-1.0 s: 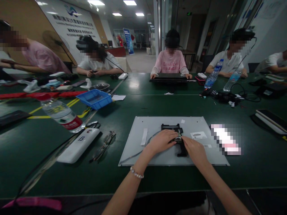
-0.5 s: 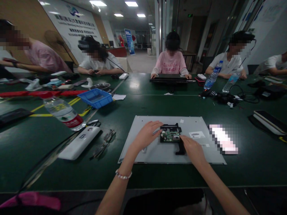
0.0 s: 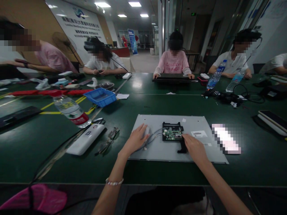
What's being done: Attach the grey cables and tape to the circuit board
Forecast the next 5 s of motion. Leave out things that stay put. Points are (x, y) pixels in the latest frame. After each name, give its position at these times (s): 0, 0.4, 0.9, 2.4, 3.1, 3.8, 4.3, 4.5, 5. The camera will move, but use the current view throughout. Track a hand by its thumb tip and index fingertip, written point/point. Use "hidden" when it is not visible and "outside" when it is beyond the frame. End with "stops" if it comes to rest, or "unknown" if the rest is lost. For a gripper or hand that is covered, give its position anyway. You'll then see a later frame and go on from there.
long white tape strip: (147, 130) (148, 129) (147, 129) (147, 134) (151, 136) (150, 134) (149, 134) (149, 134) (152, 137)
left hand: (148, 135)/(148, 126) (150, 131)/(152, 124) (149, 130)/(151, 127) (148, 133)/(150, 133) (150, 146)/(150, 138) (148, 145)/(153, 137) (150, 144)/(153, 137) (151, 142)/(152, 135) (152, 140)/(153, 133)
right hand: (187, 141)/(183, 136) (187, 141)/(183, 135) (188, 141)/(184, 132) (155, 149)/(151, 142) (156, 144)/(153, 142) (156, 144)/(153, 142) (156, 149)/(153, 146) (156, 154)/(153, 147) (172, 128)/(169, 120)

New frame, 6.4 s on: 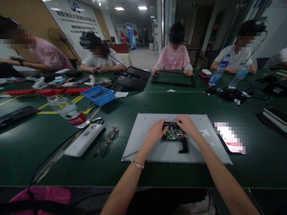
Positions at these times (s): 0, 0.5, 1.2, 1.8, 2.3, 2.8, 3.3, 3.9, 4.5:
right hand: (177, 121)/(174, 120) (181, 119)/(178, 117) (179, 119)/(176, 116) (176, 123)/(173, 123) (175, 124)/(172, 123) (184, 126)/(182, 120) (190, 150)/(185, 141) (189, 141)/(183, 137) (192, 140)/(186, 136)

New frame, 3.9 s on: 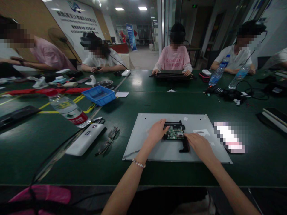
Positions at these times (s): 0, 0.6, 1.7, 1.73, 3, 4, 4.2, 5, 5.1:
grey cable bundle: (131, 153) (131, 153) (131, 153) (131, 153) (153, 137) (153, 136) (153, 137) (130, 154) (130, 154)
long white tape strip: hidden hidden (150, 134) (150, 134) (153, 140) (151, 137) (151, 137) (147, 134) (148, 135)
small translucent tape piece: (185, 134) (187, 134) (185, 136) (185, 136) (187, 136) (187, 136) (188, 137) (191, 137) (191, 137)
left hand: (168, 126)/(167, 121) (168, 126)/(167, 120) (182, 127)/(185, 121) (182, 127)/(185, 121) (153, 132)/(156, 124) (153, 134)/(156, 129) (152, 133)/(155, 129) (145, 129)/(147, 124) (148, 128)/(150, 123)
right hand: (190, 140)/(184, 136) (192, 139)/(187, 135) (191, 140)/(186, 137) (191, 141)/(186, 137) (192, 141)/(187, 138) (193, 142)/(187, 138) (193, 141)/(188, 138) (198, 141)/(191, 136) (198, 142)/(191, 135)

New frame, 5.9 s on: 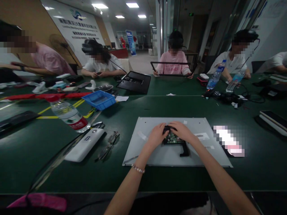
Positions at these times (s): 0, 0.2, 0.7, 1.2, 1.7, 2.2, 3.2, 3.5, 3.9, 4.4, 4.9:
left hand: (168, 131)/(168, 124) (167, 131)/(167, 124) (167, 131)/(167, 124) (167, 130)/(167, 123) (168, 130)/(167, 124) (168, 131)/(167, 124) (168, 131)/(167, 124) (168, 131)/(167, 124) (168, 131)/(167, 124) (175, 130)/(177, 122) (179, 129)/(182, 124)
right hand: (171, 129)/(167, 126) (173, 127)/(169, 126) (180, 126)/(175, 126) (180, 124)/(178, 124) (180, 125)/(179, 125) (188, 134)/(185, 131) (193, 143)/(187, 141) (194, 142)/(189, 138) (192, 139)/(187, 137) (189, 143)/(184, 140) (190, 143)/(185, 140)

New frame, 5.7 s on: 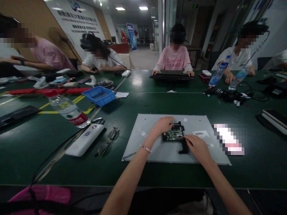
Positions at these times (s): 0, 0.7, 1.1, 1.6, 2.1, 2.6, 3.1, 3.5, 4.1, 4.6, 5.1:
small white tape piece: (185, 120) (185, 120) (185, 120) (186, 121) (186, 121) hidden hidden hidden (164, 118) (166, 122) (168, 124)
left hand: (173, 124)/(175, 119) (171, 123)/(172, 120) (170, 122)/(172, 119) (185, 125)/(187, 122) (184, 123)/(186, 123) (188, 124)/(188, 124) (187, 121)/(188, 121) (168, 115)/(172, 114) (166, 120)/(168, 117) (169, 124)/(169, 120) (170, 125)/(170, 124)
right hand: (189, 141)/(183, 138) (194, 141)/(189, 137) (193, 141)/(189, 138) (193, 141)/(189, 139) (193, 141)/(189, 138) (194, 141)/(189, 138) (194, 140)/(189, 138) (191, 141)/(189, 139) (184, 133)/(181, 127) (172, 129)/(167, 127) (172, 130)/(167, 128)

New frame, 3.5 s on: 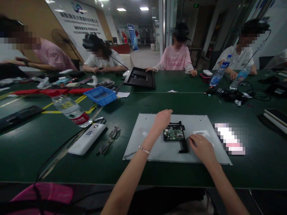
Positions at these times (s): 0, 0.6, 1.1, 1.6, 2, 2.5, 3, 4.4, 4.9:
small white tape piece: hidden (164, 118) (166, 121) (168, 123) (169, 124) (171, 124) (172, 123) (170, 123) (170, 123)
left hand: (169, 115)/(172, 114) (166, 120)/(168, 116) (169, 124)/(169, 119) (170, 125)/(170, 123) (170, 125)/(171, 125) (171, 126)/(173, 127) (173, 125)/(173, 128) (165, 125)/(168, 124) (164, 125)/(167, 125)
right hand: (192, 140)/(189, 138) (184, 132)/(181, 126) (172, 128)/(167, 126) (172, 129)/(168, 127) (173, 129)/(169, 128) (174, 124)/(171, 124) stops

